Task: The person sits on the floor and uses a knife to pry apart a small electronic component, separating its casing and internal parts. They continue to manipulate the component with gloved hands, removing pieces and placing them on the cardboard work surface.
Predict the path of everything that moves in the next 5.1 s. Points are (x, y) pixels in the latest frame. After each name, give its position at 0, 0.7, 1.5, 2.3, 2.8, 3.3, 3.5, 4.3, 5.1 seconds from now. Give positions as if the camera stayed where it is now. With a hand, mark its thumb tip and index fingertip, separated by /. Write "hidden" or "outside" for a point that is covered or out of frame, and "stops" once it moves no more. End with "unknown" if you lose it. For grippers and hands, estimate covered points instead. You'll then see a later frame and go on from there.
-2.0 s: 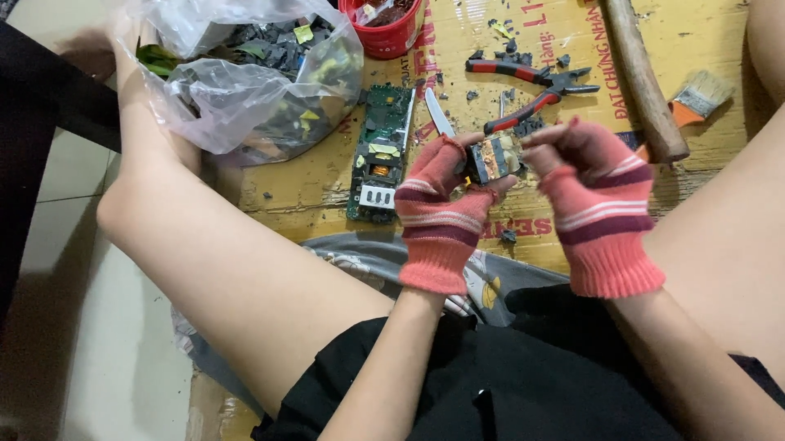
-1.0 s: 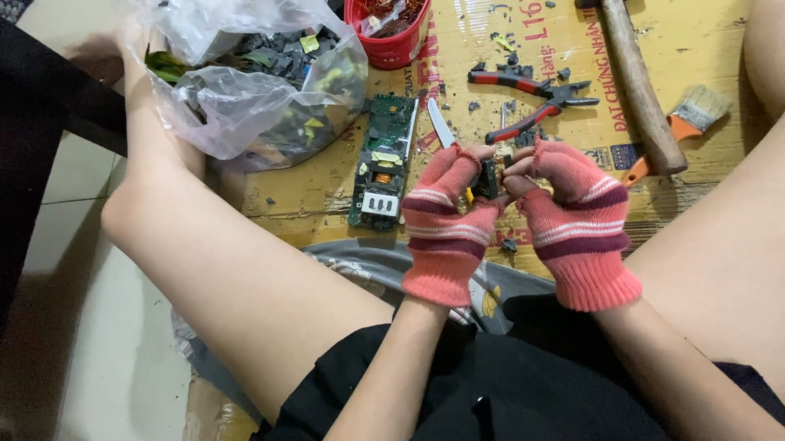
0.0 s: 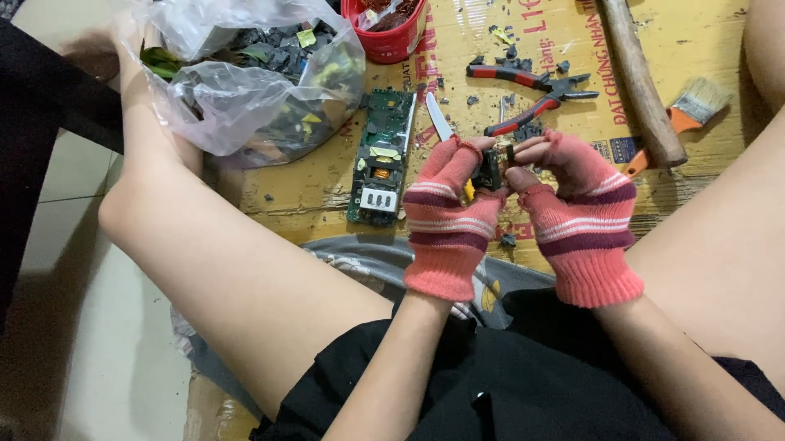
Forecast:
small black transformer with copper coil: (495, 167) (498, 171) (499, 167) (494, 195) (502, 198) (485, 163) (513, 161) (530, 158) (528, 155)
left hand: (499, 196)/(497, 139) (500, 190)/(502, 139) (518, 198)/(497, 150) (521, 207)/(519, 155) (516, 209)/(516, 129) (503, 177)/(483, 152) (485, 154)/(499, 163) (490, 160)/(489, 168) (499, 167)/(497, 161)
right hand: (513, 183)/(522, 161) (517, 185)/(521, 172) (551, 156)/(552, 164) (494, 180)/(502, 177) (502, 197)/(506, 179) (563, 151)/(560, 156) (568, 151)/(563, 138) (559, 150)/(539, 142) (557, 150)/(534, 136)

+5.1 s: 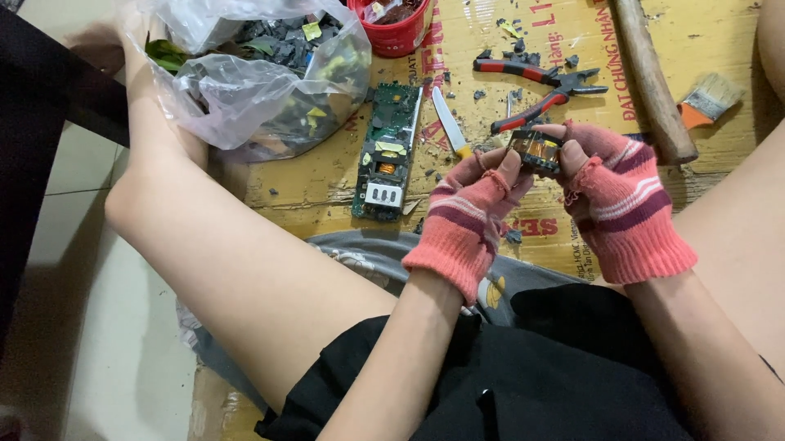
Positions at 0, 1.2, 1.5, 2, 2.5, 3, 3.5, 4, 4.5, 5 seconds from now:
small black transformer with copper coil: (536, 151) (547, 152) (548, 152) (547, 155) (538, 157) (529, 166) (518, 161) (519, 163) (503, 166) (510, 171)
left hand: (506, 163)/(504, 157) (549, 158)/(534, 159) (546, 160)/(534, 164) (532, 151)/(529, 153) (530, 157)/(518, 151) (550, 213)/(530, 130) (528, 189)/(522, 141) (532, 194)/(525, 148) (496, 188)/(506, 139) (496, 191)/(508, 146)
right hand: (567, 145)/(543, 131) (582, 137)/(545, 128) (584, 138)/(544, 127) (577, 141)/(547, 129) (566, 145)/(541, 130) (555, 150)/(551, 142) (564, 157)/(548, 142) (562, 160)/(546, 143) (530, 175)/(526, 159) (532, 177)/(535, 175)

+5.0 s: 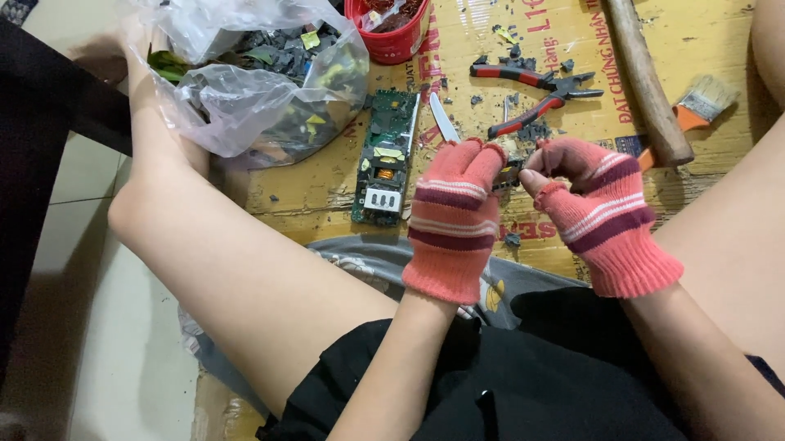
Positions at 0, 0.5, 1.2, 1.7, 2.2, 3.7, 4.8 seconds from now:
small black transformer with copper coil: (507, 175) (513, 183) (483, 183) (503, 195) (490, 182) (434, 203) (445, 206)
knife with yellow handle: (455, 142) (455, 142) (455, 142) (455, 142) (455, 142) (445, 153) (446, 194)
left hand: (493, 194)/(504, 150) (492, 193)/(497, 168) (471, 197)/(480, 178) (491, 189)/(489, 172) (508, 206)/(494, 164) (404, 179)/(444, 198) (413, 158)/(423, 187)
right hand: (528, 181)/(531, 179) (534, 175)/(529, 181) (519, 192)/(500, 193) (527, 182)/(516, 189) (551, 159)/(552, 170) (447, 153)/(445, 140) (463, 206)/(450, 186)

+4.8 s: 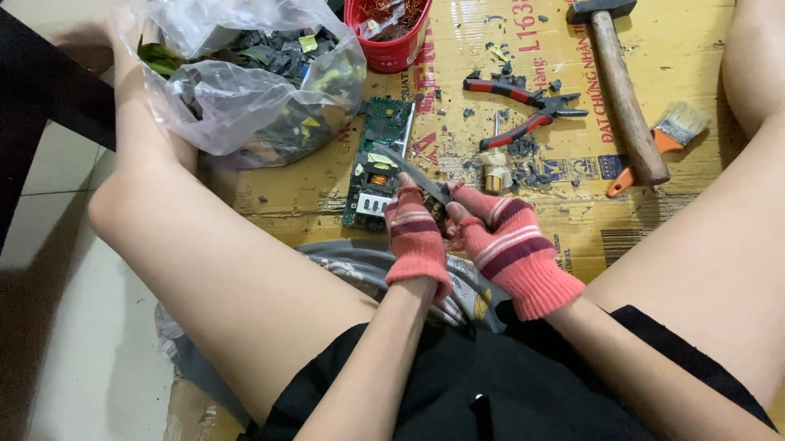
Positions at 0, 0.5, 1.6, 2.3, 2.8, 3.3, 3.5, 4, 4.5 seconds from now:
small black transformer with copper coil: (437, 211) (435, 197) (444, 202) (447, 199) (433, 183) (441, 192) (438, 182) (438, 187) (448, 180)
knife with yellow handle: (446, 198) hidden hidden (467, 199) (457, 214) (455, 211) (457, 205) (465, 187) (486, 179)
left hand: (409, 163)/(415, 191) (405, 162)/(427, 185) (404, 162)/(446, 180) (432, 170)/(451, 158) (399, 157)/(432, 158) (420, 151)/(420, 156) (415, 154)/(409, 154) (407, 163)/(410, 164) (481, 184)/(450, 148)
right hand: (458, 211)/(445, 191) (470, 197)/(469, 170) (490, 182)/(477, 162) (475, 215)/(452, 167) (452, 219)/(451, 168) (452, 222)/(450, 177) (453, 213)/(451, 178) (468, 195)/(467, 182) (491, 180)/(486, 163)

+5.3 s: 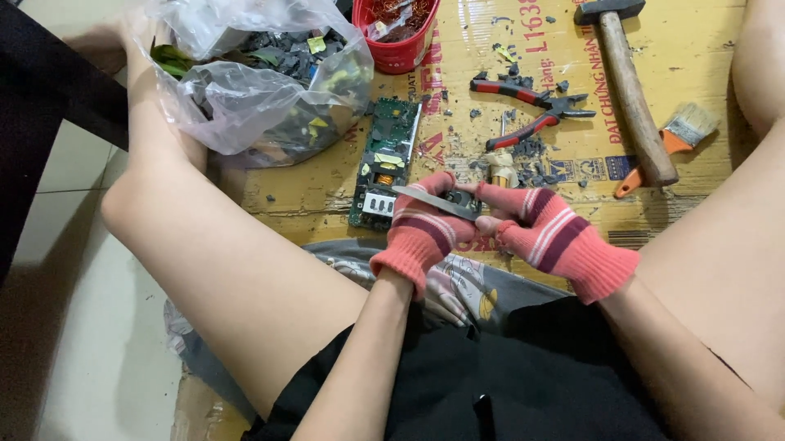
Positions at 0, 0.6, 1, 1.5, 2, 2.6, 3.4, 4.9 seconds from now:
small black transformer with copper coil: (457, 202) (461, 187) (454, 198) (459, 213) (461, 205) (464, 205) (462, 182) (482, 195)
knife with yellow handle: (476, 217) (489, 190) (485, 201) (480, 214) (483, 199) (519, 189) (544, 175) (534, 191)
left hand: (478, 212)/(467, 187) (480, 198)/(446, 168) (462, 222)/(477, 164) (466, 245)/(480, 205) (481, 239)/(471, 184) (466, 222)/(475, 156) (476, 189)/(470, 150) (483, 209)/(492, 176)
right hand: (485, 224)/(476, 182) (488, 197)/(488, 177) (482, 227)/(459, 175) (486, 222)/(473, 195) (489, 204)/(479, 187) (473, 196)/(476, 190) (521, 196)/(528, 184) (497, 206)/(507, 195)

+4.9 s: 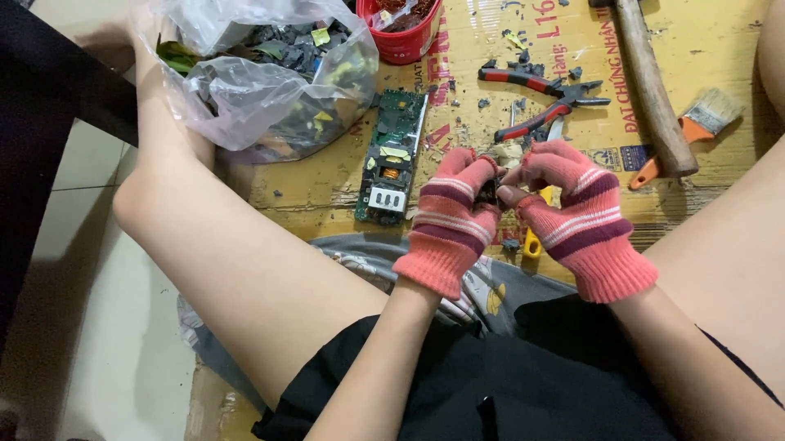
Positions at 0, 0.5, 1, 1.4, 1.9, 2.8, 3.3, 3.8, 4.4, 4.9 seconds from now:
small black transformer with copper coil: (492, 189) (503, 188) (493, 191) (500, 191) (494, 182) (493, 177) (496, 171) (509, 186) (498, 173) (493, 172)
left hand: (493, 203)/(502, 169) (508, 192)/(508, 172) (492, 203)/(498, 177) (494, 206)/(498, 174) (510, 205)/(490, 170) (508, 199)/(487, 163) (499, 198)/(474, 158) (511, 225)/(488, 179) (497, 197)/(481, 164) (491, 193)/(481, 157)
right hand: (507, 201)/(518, 189) (525, 169)/(525, 172) (512, 188)/(519, 193) (513, 184)/(515, 191) (550, 153)/(553, 166) (540, 166)/(536, 162) (529, 175)/(527, 168) (534, 175)/(538, 186) (530, 174)/(529, 173) (520, 172)/(521, 157)

